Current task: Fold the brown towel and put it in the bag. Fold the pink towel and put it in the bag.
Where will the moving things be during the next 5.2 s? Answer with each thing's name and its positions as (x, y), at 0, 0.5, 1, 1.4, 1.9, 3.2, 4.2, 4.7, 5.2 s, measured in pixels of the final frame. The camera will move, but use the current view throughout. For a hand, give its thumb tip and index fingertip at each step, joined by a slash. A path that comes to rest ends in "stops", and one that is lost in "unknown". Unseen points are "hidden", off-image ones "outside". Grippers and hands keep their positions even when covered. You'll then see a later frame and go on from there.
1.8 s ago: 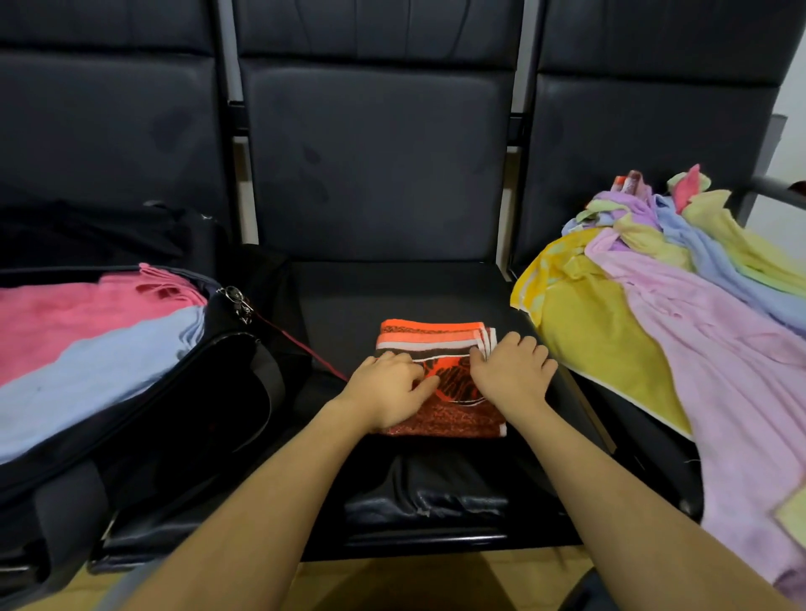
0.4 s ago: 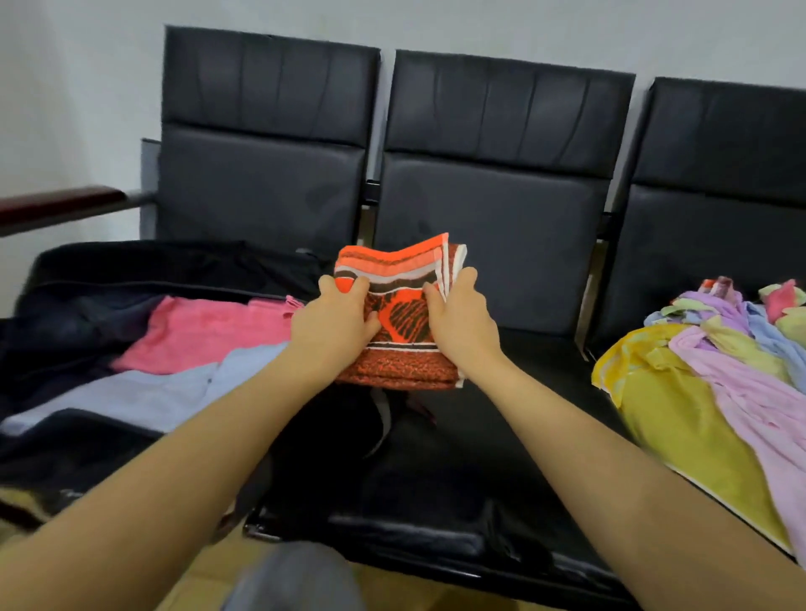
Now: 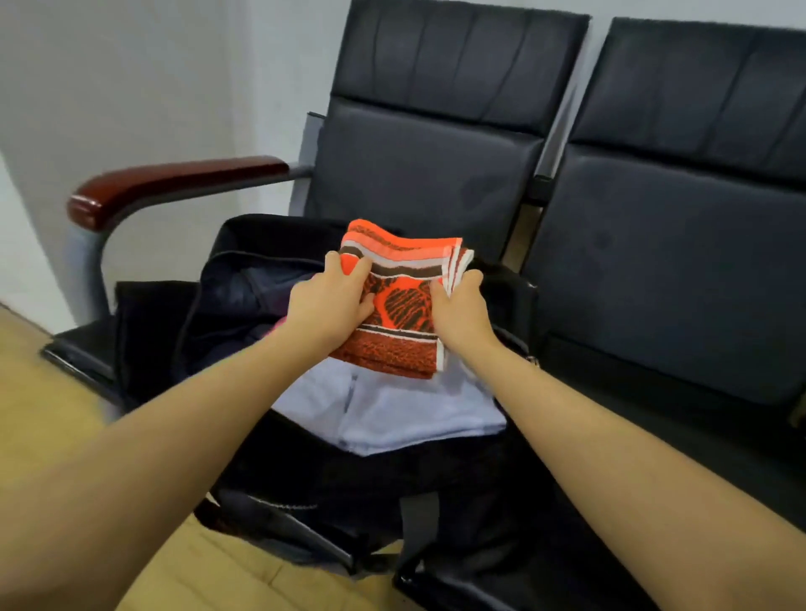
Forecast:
orange and brown patterned towel: (401, 300) (339, 314) (337, 322) (340, 319) (330, 313) stops
light pink towel: hidden hidden hidden hidden hidden outside outside outside (729, 554)
left hand: (371, 290)/(364, 254) (300, 324)/(301, 298) (322, 317)/(326, 275) (325, 307)/(325, 277) (456, 308)/(451, 302) outside outside (676, 447)/(658, 400) (637, 492)/(628, 453)
right hand: (439, 276)/(450, 276) (366, 313)/(388, 289) (349, 319)/(358, 290) (369, 308)/(375, 295) (540, 325)/(532, 316) outside outside (739, 460)/(721, 460) (682, 514)/(676, 476)

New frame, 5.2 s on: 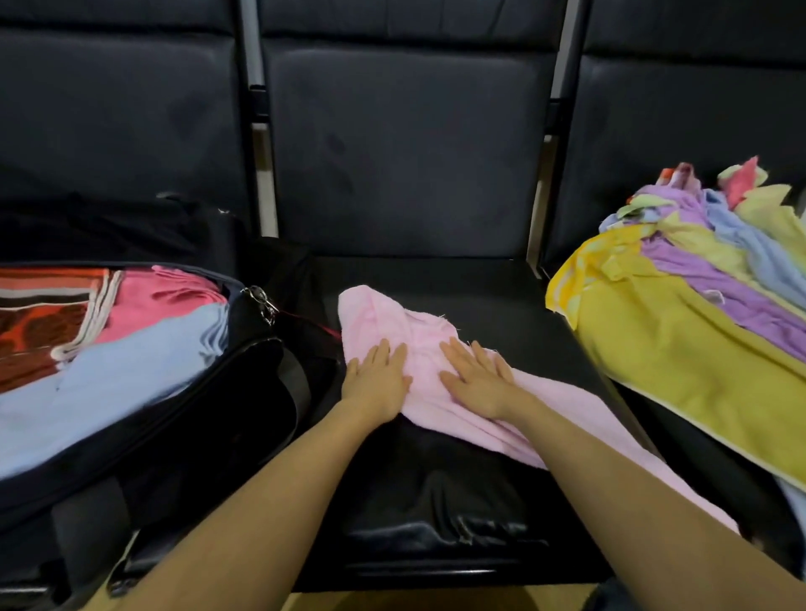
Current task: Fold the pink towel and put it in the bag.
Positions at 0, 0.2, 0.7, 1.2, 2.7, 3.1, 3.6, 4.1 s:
light pink towel: (453, 391) (446, 382) (452, 381) (454, 367) (454, 376) (446, 376) (454, 371) (435, 288)
left hand: (407, 370)/(400, 339) (396, 372)/(368, 349) (384, 352)/(382, 346) (361, 286)/(383, 277) (434, 295)/(434, 303) (407, 282)/(418, 290) (375, 272)/(390, 257) (351, 154)/(347, 55)
right hand: (444, 372)/(441, 342) (440, 346)/(442, 326) (470, 347)/(482, 348) (479, 283)/(489, 280) (446, 287)/(429, 285) (429, 282)/(426, 306) (468, 254)/(462, 289) (546, 92)/(530, 86)

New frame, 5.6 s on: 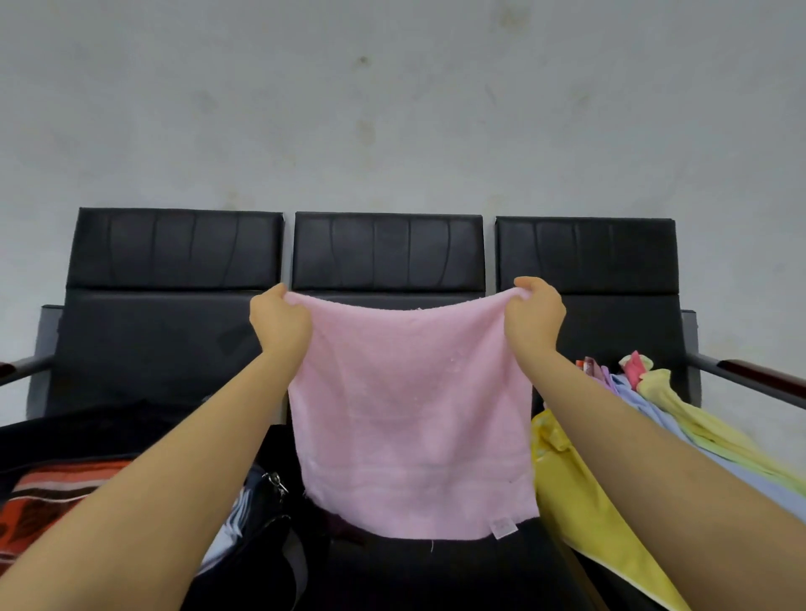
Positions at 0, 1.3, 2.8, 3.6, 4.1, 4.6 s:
light pink towel: (413, 416) (409, 429) (427, 408) (439, 519) (433, 536) (434, 531)
left hand: (284, 321)/(304, 306) (284, 326)/(291, 329) (331, 342)/(338, 317) (327, 462)/(337, 474) (338, 500)/(348, 478) (343, 488)/(347, 473)
right hand: (527, 305)/(518, 280) (524, 327)/(520, 321) (528, 335)/(512, 321) (544, 442)/(536, 458) (514, 480)/(518, 485) (508, 458)/(511, 454)

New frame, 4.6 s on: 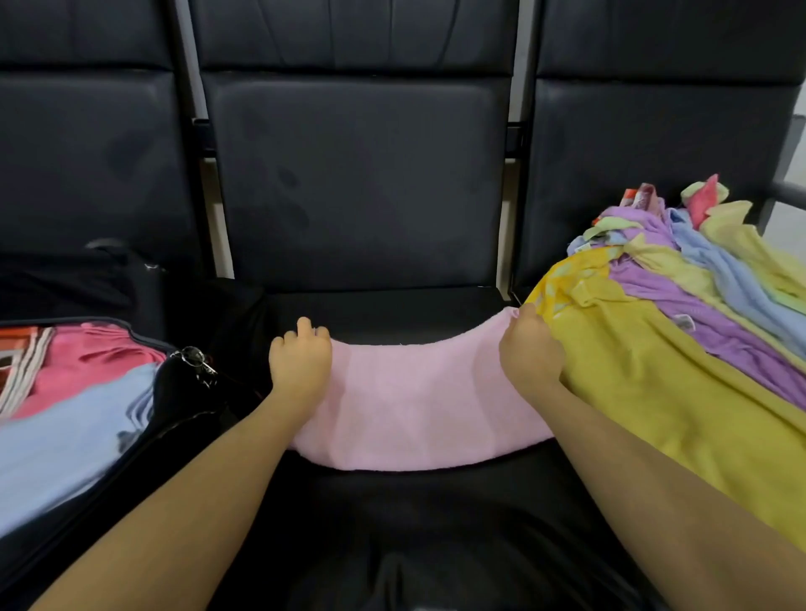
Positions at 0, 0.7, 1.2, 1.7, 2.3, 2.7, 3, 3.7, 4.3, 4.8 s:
light pink towel: (422, 403) (437, 414) (438, 414) (392, 421) (428, 422) (433, 421) (426, 420) (343, 337) (128, 326) (170, 345)
left hand: (307, 357)/(312, 339) (349, 411)/(337, 394) (330, 423)/(338, 391) (288, 387)/(300, 321) (448, 402)/(449, 346) (386, 406)/(389, 386) (389, 416)/(374, 382) (243, 353)/(240, 309) outside (56, 341)/(62, 334)
right hand: (523, 321)/(525, 315) (451, 389)/(441, 370) (442, 409)/(440, 368) (355, 426)/(361, 389) (489, 385)/(480, 401) (469, 389)/(496, 379) (452, 402)/(488, 403) (352, 309)/(370, 303) (43, 288)/(72, 256) (127, 330)/(121, 318)

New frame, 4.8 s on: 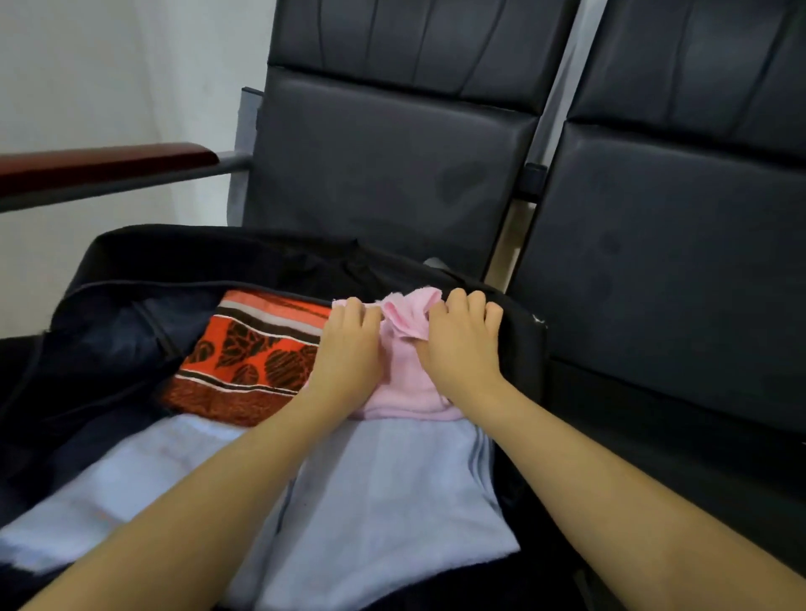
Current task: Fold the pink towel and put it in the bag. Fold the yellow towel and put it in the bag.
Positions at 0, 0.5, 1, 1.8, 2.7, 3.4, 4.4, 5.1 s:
light pink towel: (401, 359) (387, 366) (381, 368) (381, 366) (373, 345) stops
left hand: (379, 343)/(383, 337) (378, 353)/(390, 335) (366, 352)/(373, 331) (437, 350)/(413, 301) (538, 355)/(523, 315) outside outside outside
right hand: (435, 355)/(443, 344) (447, 358)/(438, 323) (455, 356)/(448, 318) (436, 343)/(442, 334) (599, 358)/(580, 353) outside outside outside

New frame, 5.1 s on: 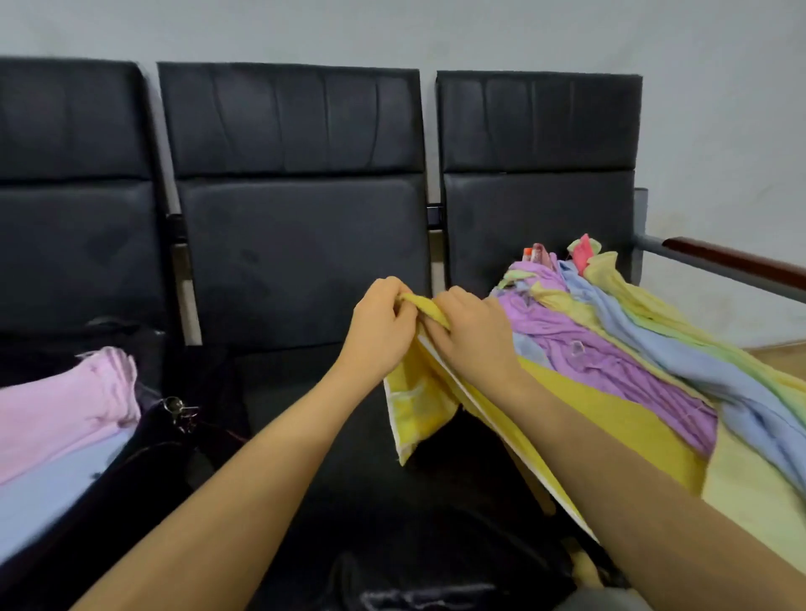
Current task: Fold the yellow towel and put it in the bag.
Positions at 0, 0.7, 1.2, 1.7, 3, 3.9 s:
yellow towel with white edging: (554, 416) (473, 454) (441, 455) (449, 459) (372, 467) (366, 463)
left hand: (403, 296)/(411, 303) (322, 434)/(319, 440) (298, 434)/(284, 419) (309, 433)/(304, 432) (290, 366)/(279, 399) (319, 390)/(315, 352)
right hand: (424, 309)/(437, 323) (373, 454)/(378, 429) (344, 421)/(348, 405) (420, 417)/(419, 405) (326, 367)/(338, 384) (334, 364)/(327, 369)

